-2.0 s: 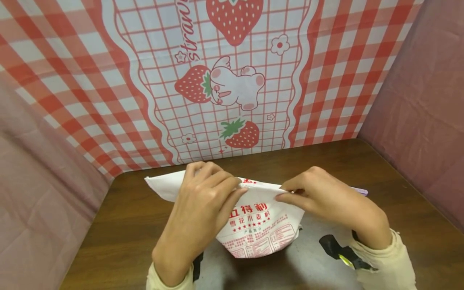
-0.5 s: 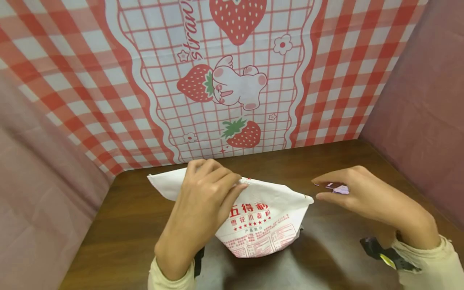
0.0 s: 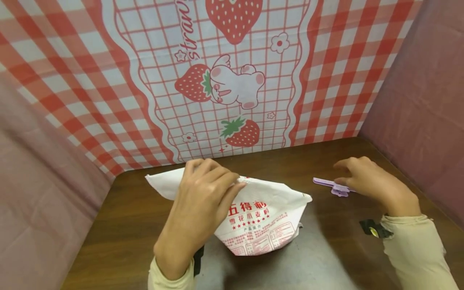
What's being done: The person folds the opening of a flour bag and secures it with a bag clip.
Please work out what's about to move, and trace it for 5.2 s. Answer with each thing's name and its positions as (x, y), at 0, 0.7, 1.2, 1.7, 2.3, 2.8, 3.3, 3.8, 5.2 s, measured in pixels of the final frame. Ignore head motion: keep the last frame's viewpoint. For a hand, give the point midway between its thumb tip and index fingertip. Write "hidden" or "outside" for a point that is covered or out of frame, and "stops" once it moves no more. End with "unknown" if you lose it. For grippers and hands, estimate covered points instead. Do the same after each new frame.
purple bag clip: (338, 188) (335, 187) (335, 182) (338, 184) (339, 179) (336, 170) (333, 165) (330, 163) (310, 172)
right hand: (337, 175) (341, 189) (341, 181) (339, 178) (340, 176) (338, 168) (337, 167) (335, 167) (321, 178)

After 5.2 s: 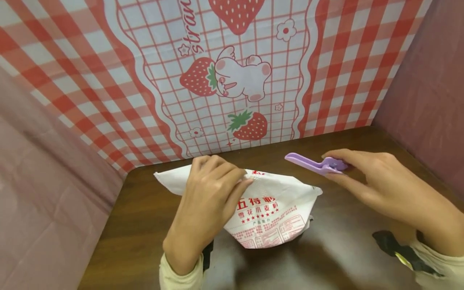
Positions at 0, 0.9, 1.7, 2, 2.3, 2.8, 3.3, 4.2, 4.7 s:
white flour bag: (259, 208) (247, 210) (254, 209) (254, 209) (252, 209) stops
purple bag clip: (319, 165) (262, 164) (262, 169) (267, 176) (262, 178) (266, 176) (271, 175) (272, 176) (272, 182)
left hand: (253, 180) (245, 184) (254, 181) (247, 185) (244, 185) (244, 179) (244, 176) (237, 175) (237, 176)
right hand: (331, 171) (279, 172) (274, 176) (276, 184) (275, 186) (279, 183) (287, 181) (282, 177) (281, 184)

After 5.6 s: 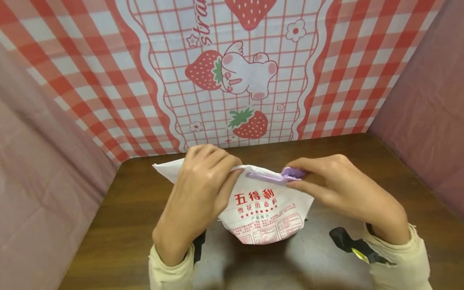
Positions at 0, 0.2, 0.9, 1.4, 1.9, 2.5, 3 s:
white flour bag: (256, 205) (256, 204) (263, 206) stops
purple bag clip: (278, 177) (278, 174) (281, 176) (283, 180) (281, 177) (279, 179) (284, 188)
left hand: (246, 169) (246, 167) (252, 168) (260, 172) (261, 172) (256, 171) (250, 185)
right hand: (289, 180) (288, 179) (290, 181) (293, 185) (292, 180) (289, 182) (293, 191)

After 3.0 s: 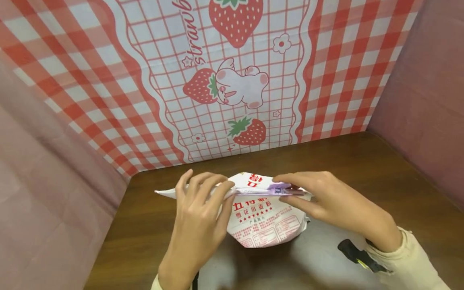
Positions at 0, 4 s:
white flour bag: (254, 210) (248, 169)
purple bag clip: (274, 191) (264, 164)
right hand: (282, 193) (282, 176)

